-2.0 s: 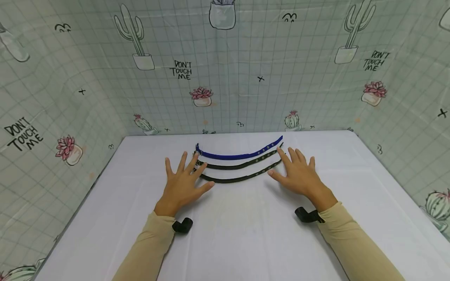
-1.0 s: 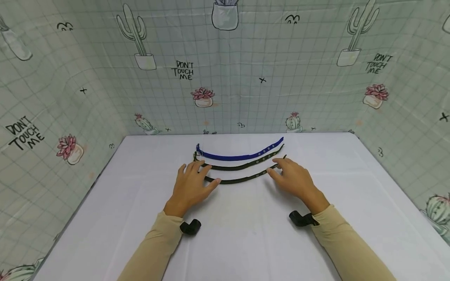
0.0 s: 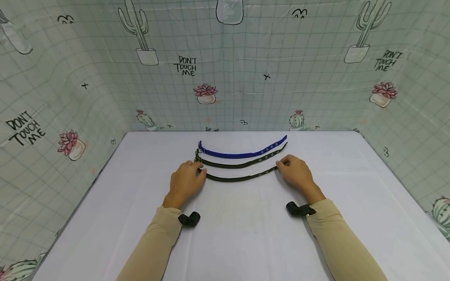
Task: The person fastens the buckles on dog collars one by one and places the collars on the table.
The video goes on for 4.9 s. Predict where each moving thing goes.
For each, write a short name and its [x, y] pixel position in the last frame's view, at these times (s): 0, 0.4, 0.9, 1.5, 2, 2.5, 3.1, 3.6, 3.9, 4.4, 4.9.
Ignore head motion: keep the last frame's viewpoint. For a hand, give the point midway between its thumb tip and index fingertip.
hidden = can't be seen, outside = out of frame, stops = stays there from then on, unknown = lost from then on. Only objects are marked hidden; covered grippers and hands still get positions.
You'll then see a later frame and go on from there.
dark green dog collar: [238, 179] [238, 179] [238, 186] [236, 188] [235, 199] [236, 205] [238, 213] [239, 216] [241, 219] [242, 218] [241, 211]
left hand: [207, 167] [206, 168] [205, 172] [198, 162] [204, 161] [208, 161] [214, 158] [224, 161] [229, 163] [234, 166] [235, 168]
right hand: [280, 162] [280, 163] [279, 163] [280, 160] [276, 159] [275, 159] [260, 160] [249, 164] [248, 164] [243, 170] [243, 169]

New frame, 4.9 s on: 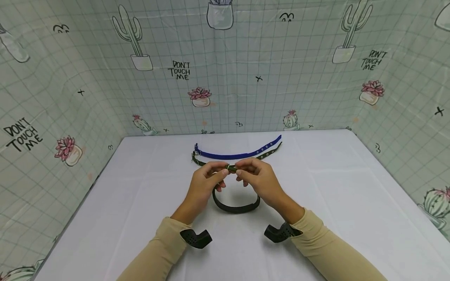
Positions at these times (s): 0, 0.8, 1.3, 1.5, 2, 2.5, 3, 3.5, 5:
left hand: [230, 168] [233, 169] [230, 166] [226, 162] [221, 159] [215, 157] [219, 159] [233, 169] [233, 171]
right hand: [238, 168] [233, 170] [234, 174] [235, 174] [237, 175] [238, 177] [236, 173] [242, 166] [245, 161]

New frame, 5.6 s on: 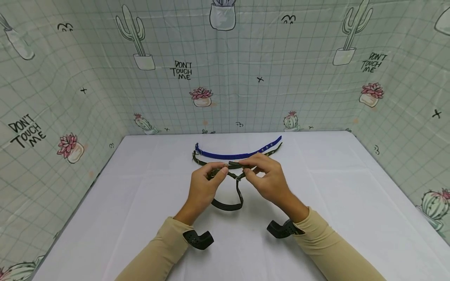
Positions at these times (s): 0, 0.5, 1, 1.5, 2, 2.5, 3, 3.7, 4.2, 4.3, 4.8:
dark green dog collar: [229, 207] [229, 209] [228, 205] [227, 207] [228, 211] [232, 213] [234, 201] [237, 200] [237, 205] [237, 204] [236, 200]
right hand: [244, 167] [243, 168] [245, 167] [240, 168] [237, 170] [233, 171] [237, 170] [237, 168] [238, 166] [238, 166] [238, 170]

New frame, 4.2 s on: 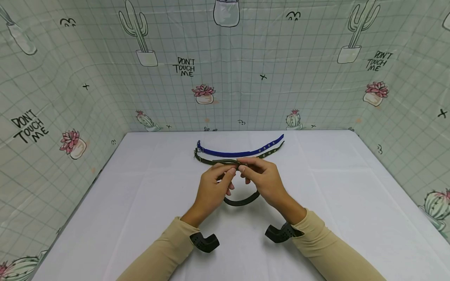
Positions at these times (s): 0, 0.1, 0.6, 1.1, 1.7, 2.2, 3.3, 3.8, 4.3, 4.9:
right hand: [241, 164] [240, 165] [240, 168] [238, 170] [241, 169] [245, 165] [240, 167] [244, 168] [245, 172] [245, 173]

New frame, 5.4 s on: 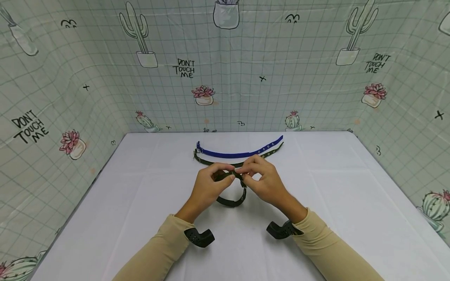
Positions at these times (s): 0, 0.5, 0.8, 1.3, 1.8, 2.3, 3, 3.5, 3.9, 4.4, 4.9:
dark green dog collar: [231, 203] [231, 202] [230, 202] [229, 202] [226, 199] [220, 193] [218, 195] [211, 198] [203, 198] [198, 199] [197, 197]
left hand: [236, 172] [235, 172] [234, 171] [232, 167] [223, 161] [214, 154] [212, 161] [205, 169] [197, 172] [190, 174] [188, 174]
right hand: [243, 173] [241, 172] [239, 172] [236, 172] [236, 169] [236, 175] [235, 177] [227, 178] [220, 179] [214, 178] [212, 175]

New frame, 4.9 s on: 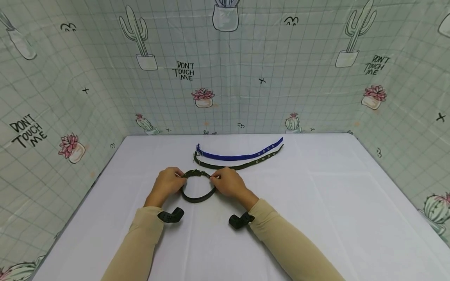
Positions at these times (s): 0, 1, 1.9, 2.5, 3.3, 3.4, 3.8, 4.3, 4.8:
left hand: [188, 177] [200, 165] [218, 166] [221, 165] [220, 167] [221, 167] [221, 159] [215, 148] [210, 148]
right hand: [212, 178] [240, 168] [260, 163] [263, 160] [263, 164] [263, 164] [265, 159] [262, 154] [256, 158]

